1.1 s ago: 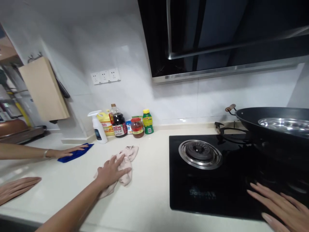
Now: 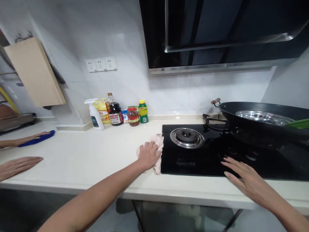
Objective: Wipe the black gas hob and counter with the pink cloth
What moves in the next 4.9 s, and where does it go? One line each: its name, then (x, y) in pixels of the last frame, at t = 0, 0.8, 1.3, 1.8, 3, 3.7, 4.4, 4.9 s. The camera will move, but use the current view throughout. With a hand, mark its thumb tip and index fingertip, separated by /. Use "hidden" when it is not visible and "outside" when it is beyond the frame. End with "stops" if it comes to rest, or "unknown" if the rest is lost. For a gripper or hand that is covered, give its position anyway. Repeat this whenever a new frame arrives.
pink cloth: (154, 153) (123, 151) (153, 139) (148, 174) (151, 187) (205, 184) (118, 181) (99, 177)
left hand: (160, 151)/(158, 150) (126, 148)/(124, 142) (159, 142)/(155, 137) (151, 171)/(151, 170) (153, 181)/(158, 175) (221, 209)/(223, 198) (107, 200)/(113, 185) (95, 196)/(100, 177)
right hand: (226, 175)/(221, 163) (205, 177)/(203, 167) (206, 176)/(203, 167) (206, 176)/(203, 167) (207, 177)/(204, 167) (220, 168)/(211, 162) (210, 174)/(206, 167) (208, 175)/(204, 167)

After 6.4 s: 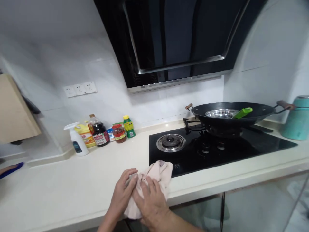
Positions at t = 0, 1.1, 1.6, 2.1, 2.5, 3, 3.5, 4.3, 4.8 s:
pink cloth: (151, 184) hidden (175, 181) (168, 177) (206, 170) (229, 170) (270, 161) (210, 185) (273, 166)

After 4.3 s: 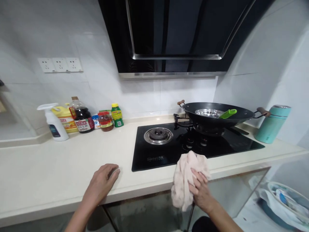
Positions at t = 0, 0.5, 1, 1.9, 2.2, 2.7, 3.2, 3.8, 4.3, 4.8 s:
pink cloth: (188, 178) (242, 164) (235, 171) (149, 174) (149, 183) (178, 174) (160, 178) (66, 208) (97, 195) (155, 183)
left hand: (119, 171)/(118, 170) (119, 172)/(119, 170) (119, 172)/(120, 170) (142, 214)/(149, 183) (139, 201)/(147, 177) (189, 187)/(188, 172) (164, 196)/(165, 183) (57, 218)/(69, 194) (96, 210)/(102, 187) (162, 196)/(162, 179)
right hand: (192, 187)/(185, 186) (243, 167)/(241, 159) (236, 168)/(228, 160) (140, 200)/(132, 179) (158, 188)/(150, 174) unknown

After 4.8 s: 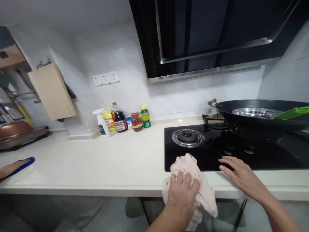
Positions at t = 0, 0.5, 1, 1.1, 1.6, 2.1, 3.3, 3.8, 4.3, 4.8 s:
pink cloth: (189, 184) (133, 183) (135, 169) (142, 164) (148, 183) (126, 166) (164, 165) (167, 141) (174, 134) (170, 146)
left hand: (198, 199)/(196, 181) (127, 187)/(133, 173) (145, 154)/(141, 148) (152, 152)/(146, 147) (154, 175)/(153, 164) (135, 153)/(133, 146) (173, 160)/(171, 153) (173, 130)/(170, 128) (179, 128)/(177, 125) (178, 135)/(175, 133)
right hand: (221, 169)/(218, 163) (220, 169)/(217, 162) (218, 170)/(217, 163) (219, 170)/(217, 163) (218, 173)/(217, 164) (224, 176)/(221, 164) (221, 174)/(219, 164) (222, 172)/(218, 162) (222, 168)/(218, 161) (223, 168)/(220, 163)

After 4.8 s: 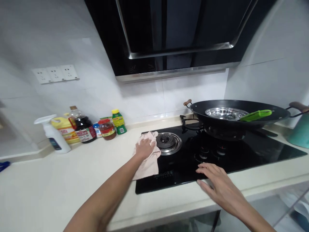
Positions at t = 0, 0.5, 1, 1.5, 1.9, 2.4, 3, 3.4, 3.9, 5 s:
pink cloth: (147, 157) (166, 187) (165, 198) (154, 210) (149, 213) (180, 223) (174, 219) (143, 191) (145, 193) (155, 183)
left hand: (155, 143)/(152, 140) (183, 176)/(177, 167) (164, 191)/(157, 162) (146, 193)/(146, 187) (136, 201)/(141, 184) (161, 228)/(172, 203) (157, 198)/(153, 177) (98, 191)/(100, 183) (110, 196)/(113, 196) outside/(141, 217)
right hand: (200, 181)/(197, 174) (203, 179)/(199, 169) (183, 185)/(180, 169) (160, 199)/(163, 193) (154, 183)/(152, 168) (187, 202)/(185, 198) (153, 173)/(149, 167) (172, 156)/(173, 156) (163, 179)/(151, 171) (195, 183)/(188, 175)

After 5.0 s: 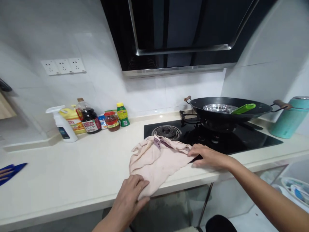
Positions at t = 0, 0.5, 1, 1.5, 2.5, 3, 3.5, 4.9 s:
pink cloth: (159, 162) (152, 184) (157, 207) (193, 215) (151, 163) (150, 150) (152, 165) (167, 161)
left hand: (147, 197)/(149, 186) (121, 215)/(127, 212) unknown
right hand: (192, 162)/(187, 156) (194, 182)/(195, 186) (225, 211)/(220, 211) (219, 195)/(223, 202) (171, 115)/(173, 120) (166, 116)/(168, 116) (184, 170)/(185, 173) (197, 156)/(194, 158)

